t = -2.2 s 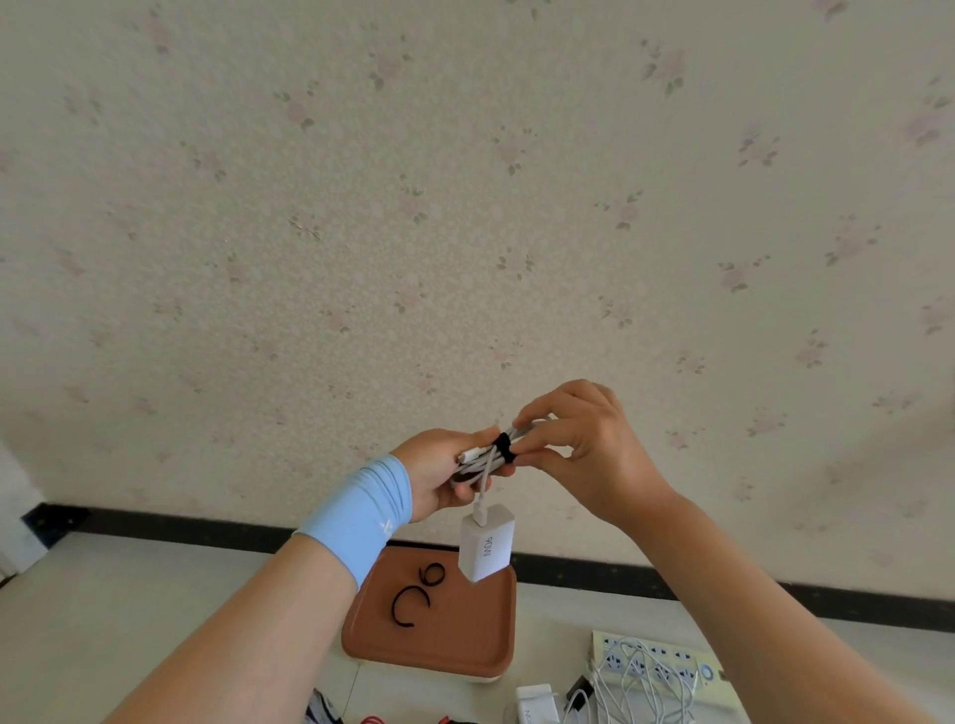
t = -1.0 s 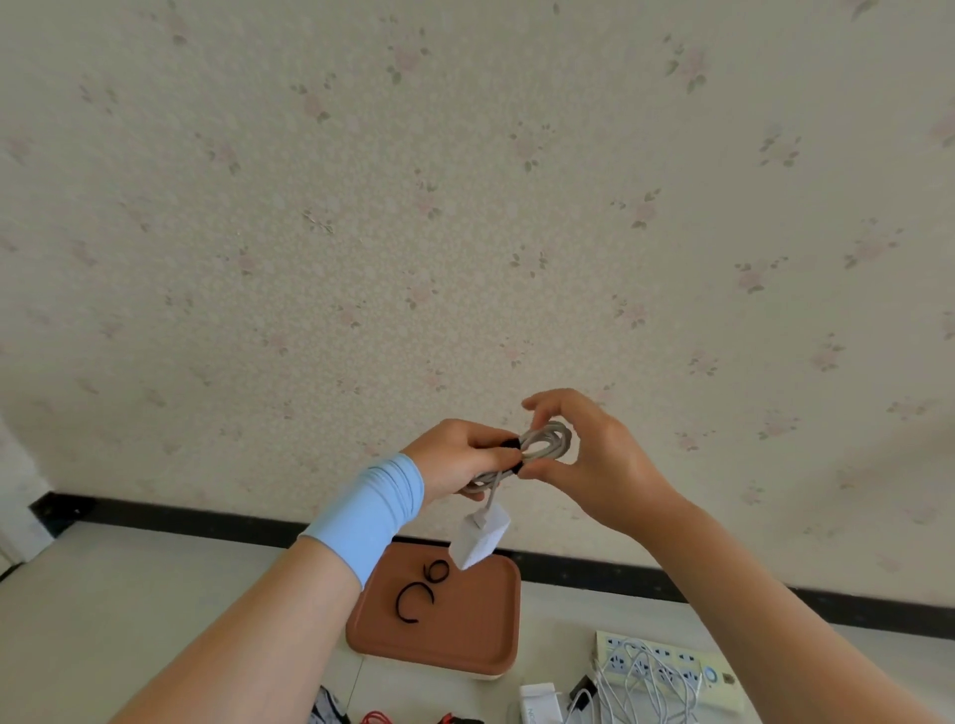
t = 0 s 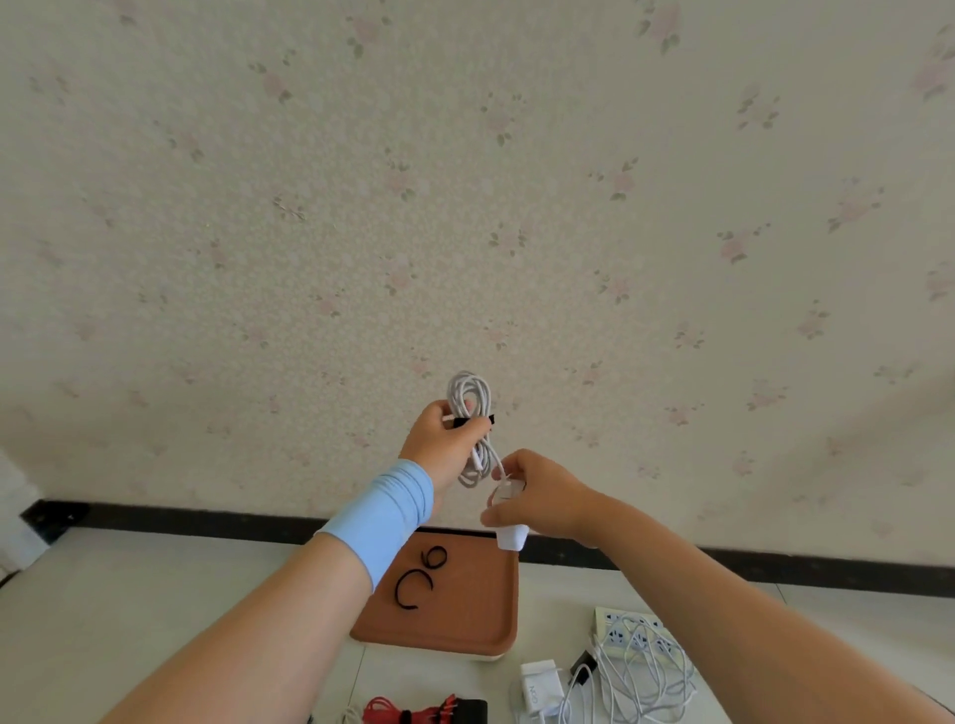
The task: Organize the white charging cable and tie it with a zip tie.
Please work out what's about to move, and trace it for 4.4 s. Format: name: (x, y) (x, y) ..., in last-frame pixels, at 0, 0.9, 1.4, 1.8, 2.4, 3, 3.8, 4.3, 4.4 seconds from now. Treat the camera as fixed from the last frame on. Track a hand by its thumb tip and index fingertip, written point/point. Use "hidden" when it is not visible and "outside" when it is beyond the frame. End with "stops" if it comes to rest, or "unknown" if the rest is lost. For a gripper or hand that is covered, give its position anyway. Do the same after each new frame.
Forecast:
white charger with coiled cable and black tie: (479, 452) (422, 665) (421, 686) (423, 678) stops
large white charger with loose white cable: (542, 688) (542, 688) (542, 688) (542, 688) (542, 683) (547, 673) (562, 598) (589, 536) (595, 527)
left hand: (487, 422)/(478, 420) (393, 648)/(402, 650) (383, 677)/(396, 681) (397, 659)/(394, 667) (524, 655)/(529, 639) (546, 657)/(541, 630) (555, 586)/(550, 552) (584, 518)/(579, 503) (590, 527)/(576, 501)
right hand: (481, 518)/(492, 477) (466, 688)/(459, 644) (462, 705)/(457, 669) (475, 693)/(461, 680) (543, 688)/(535, 641) (546, 697)/(553, 648) (583, 551)/(591, 531) (582, 540)/(594, 518) (585, 531)/(607, 516)

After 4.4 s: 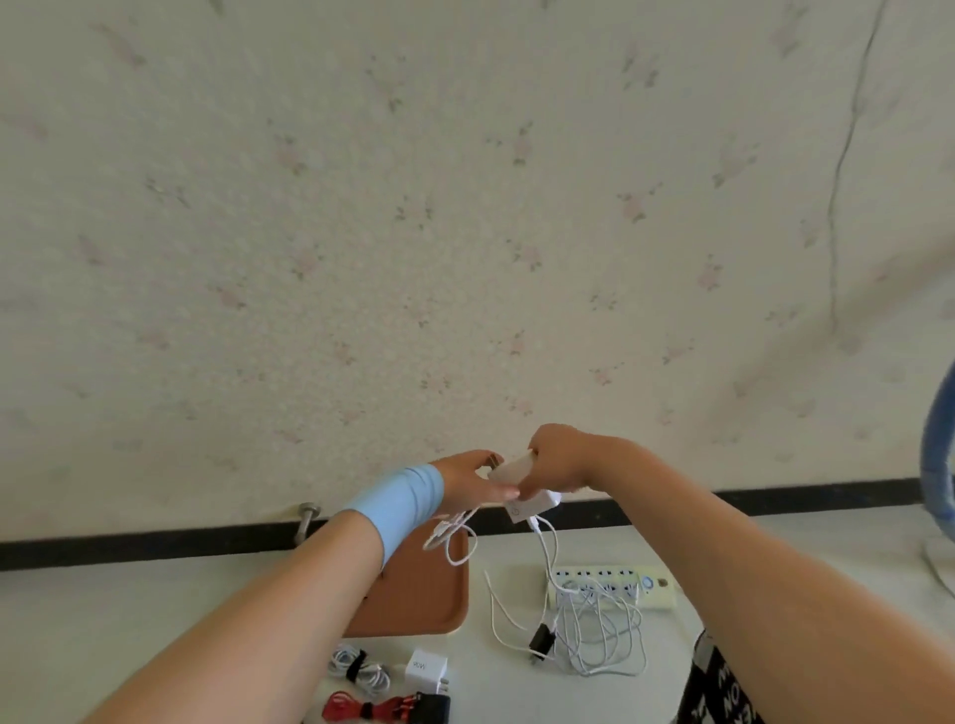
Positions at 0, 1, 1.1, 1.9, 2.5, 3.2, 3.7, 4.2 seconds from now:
large white charger with loose white cable: (525, 490) (417, 337) (411, 364) (485, 395) (450, 401) (481, 399) (503, 395) (507, 448)
left hand: (519, 490)/(507, 468) (405, 329)/(394, 336) (404, 354)/(387, 349) (477, 381)/(484, 365) (437, 353)/(459, 369) (451, 352)/(468, 364) (467, 404)/(477, 387) (411, 323)/(424, 338)
right hand: (515, 495)/(536, 478) (493, 452)/(499, 468) (490, 423)/(489, 431) (503, 378)/(483, 386) (504, 377)/(513, 345) (445, 397)/(460, 371) (474, 372)/(471, 384) (474, 444)/(449, 420)

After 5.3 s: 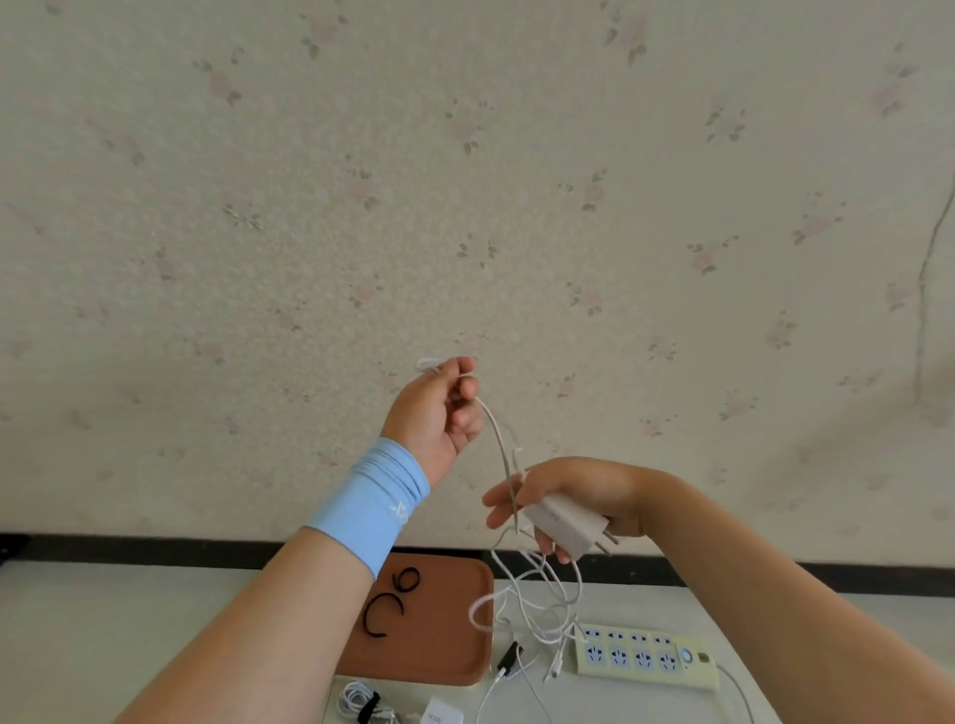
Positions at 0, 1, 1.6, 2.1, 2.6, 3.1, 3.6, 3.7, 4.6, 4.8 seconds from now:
large white charger with loose white cable: (561, 521) (602, 429) (579, 474) (568, 511) (586, 446) (597, 438) (575, 450) (574, 451) (579, 447) (581, 438)
left hand: (459, 367)/(473, 371) (469, 544)/(479, 534) (498, 412)/(513, 425) (409, 381)/(428, 383) (525, 474)/(531, 463) (443, 484)/(446, 489) (452, 492)/(439, 432) (434, 440)/(439, 413) (428, 434)/(450, 432) (512, 464)/(526, 451)
right hand: (518, 501)/(489, 506) (596, 382)/(531, 381) (542, 438)/(515, 454) (521, 488)/(495, 511) (564, 405)/(532, 415) (579, 394)/(552, 404) (552, 410)/(532, 421) (549, 410)/(529, 423) (558, 406)/(529, 417) (567, 389)/(536, 402)

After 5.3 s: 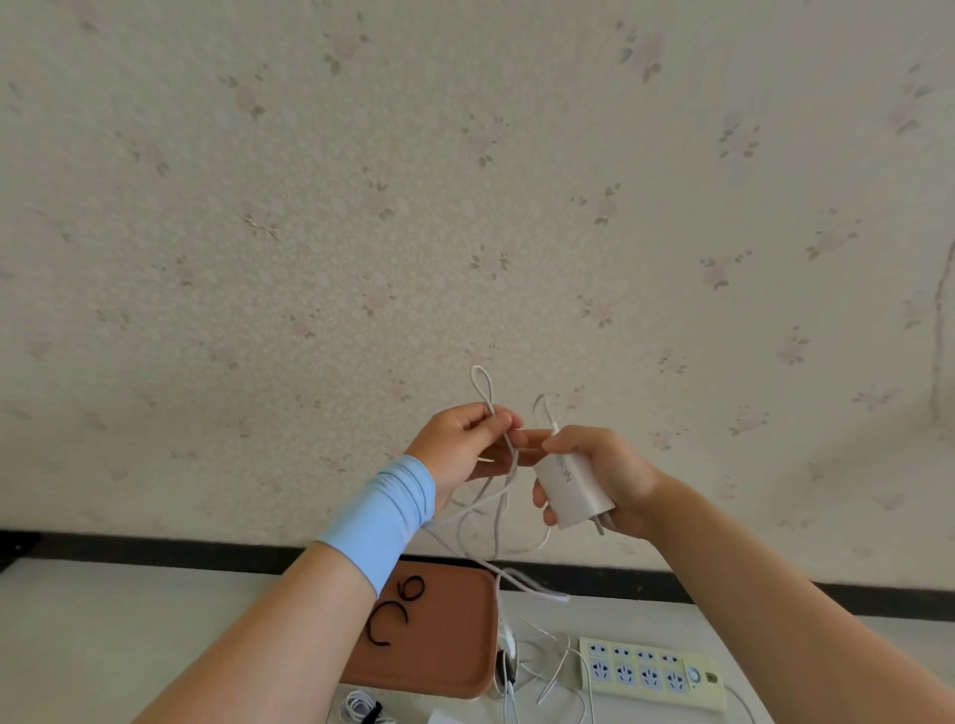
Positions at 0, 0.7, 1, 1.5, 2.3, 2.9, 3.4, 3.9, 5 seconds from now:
large white charger with loose white cable: (571, 485) (585, 479) (596, 489) (576, 487) (583, 465) (581, 464) (581, 517) (578, 472) (585, 452)
left hand: (506, 420)/(522, 430) (368, 375)/(376, 376) (383, 377)/(396, 375) (496, 403)/(515, 405) (425, 402)/(448, 407) (480, 394)/(495, 418) (498, 401)/(516, 408) (502, 436)/(516, 443) (503, 461)/(507, 465)
right hand: (537, 450)/(507, 450) (536, 423)/(546, 460) (546, 454)/(555, 469) (525, 432)/(510, 459) (549, 418)/(540, 443) (540, 419)/(521, 438) (506, 492)/(508, 490) (540, 431)/(530, 439) (568, 408)/(564, 414)

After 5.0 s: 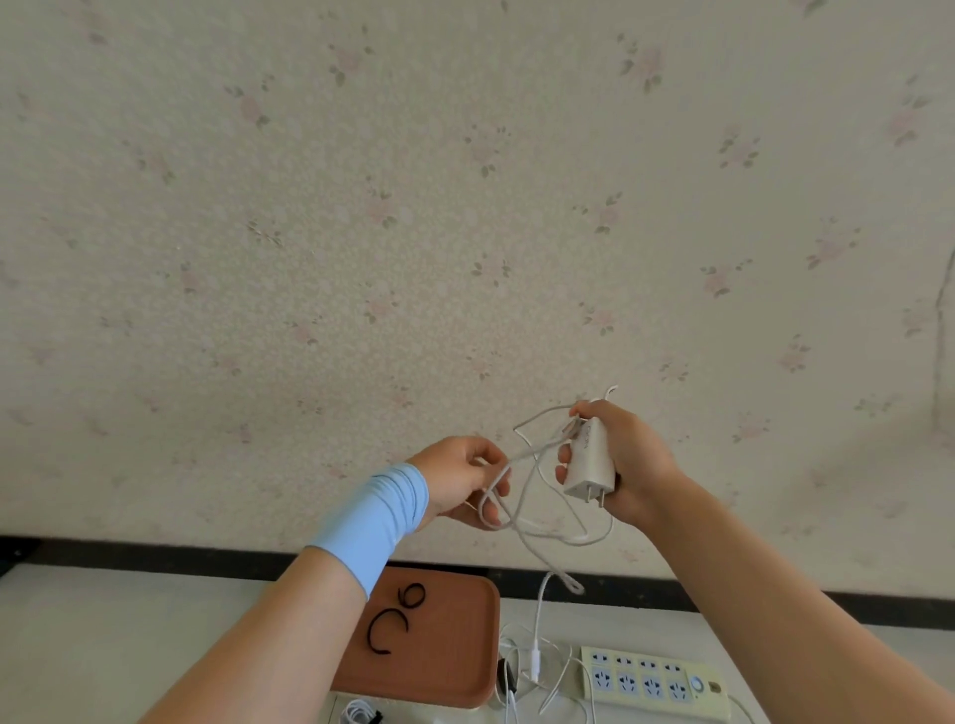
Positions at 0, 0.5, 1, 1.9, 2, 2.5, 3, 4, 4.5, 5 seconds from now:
large white charger with loose white cable: (588, 460) (571, 488) (568, 512) (585, 470) (577, 478) (566, 529) (557, 532) (565, 482) (561, 496) (586, 526)
left hand: (505, 468)/(510, 472) (472, 403)/(474, 422) (514, 414)/(514, 453) (478, 429)/(491, 446) (460, 419)/(474, 435) (390, 399)/(410, 409) (455, 399)/(464, 412) (544, 465)/(534, 479) (521, 457)/(521, 464) (415, 398)/(423, 407)
right hand: (570, 416)/(567, 421) (535, 446)/(531, 455) (518, 468)/(512, 488) (555, 427)/(533, 434) (545, 434)/(524, 443) (508, 496)/(515, 515) (495, 490)/(495, 503) (533, 429)/(517, 435) (520, 442)/(501, 447) (529, 498)/(539, 503)

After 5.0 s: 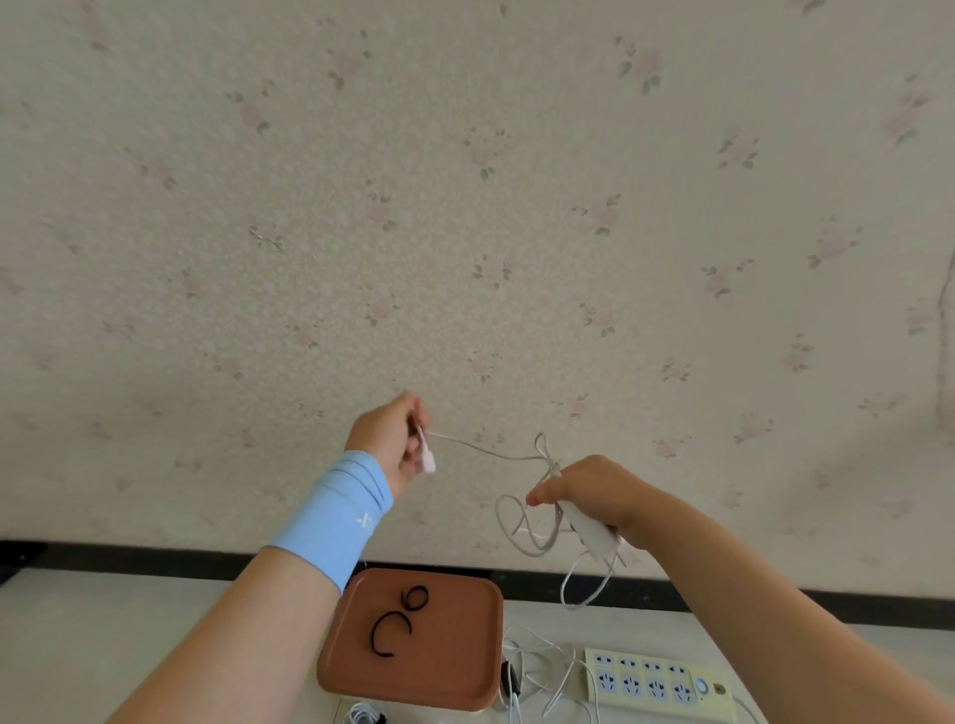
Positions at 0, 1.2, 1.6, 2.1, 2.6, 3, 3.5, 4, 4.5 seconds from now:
large white charger with loose white cable: (588, 528) (599, 511) (596, 491) (578, 522) (577, 491) (591, 475) (588, 482) (562, 570) (595, 462)
left hand: (417, 401)/(425, 410) (480, 431)/(456, 446) (471, 468)/(459, 479) (444, 414)/(433, 424) (477, 510)/(454, 433) (528, 472)/(510, 428) (525, 462)/(508, 454) (464, 380)/(467, 391) (545, 509)/(537, 568)
right hand: (531, 500)/(541, 505) (540, 481)/(537, 496) (556, 451)/(534, 458) (524, 486)/(503, 476) (541, 448)/(527, 449) (567, 431)/(558, 441) (562, 443)/(551, 450) (508, 547)/(471, 555) (572, 416)/(561, 417)

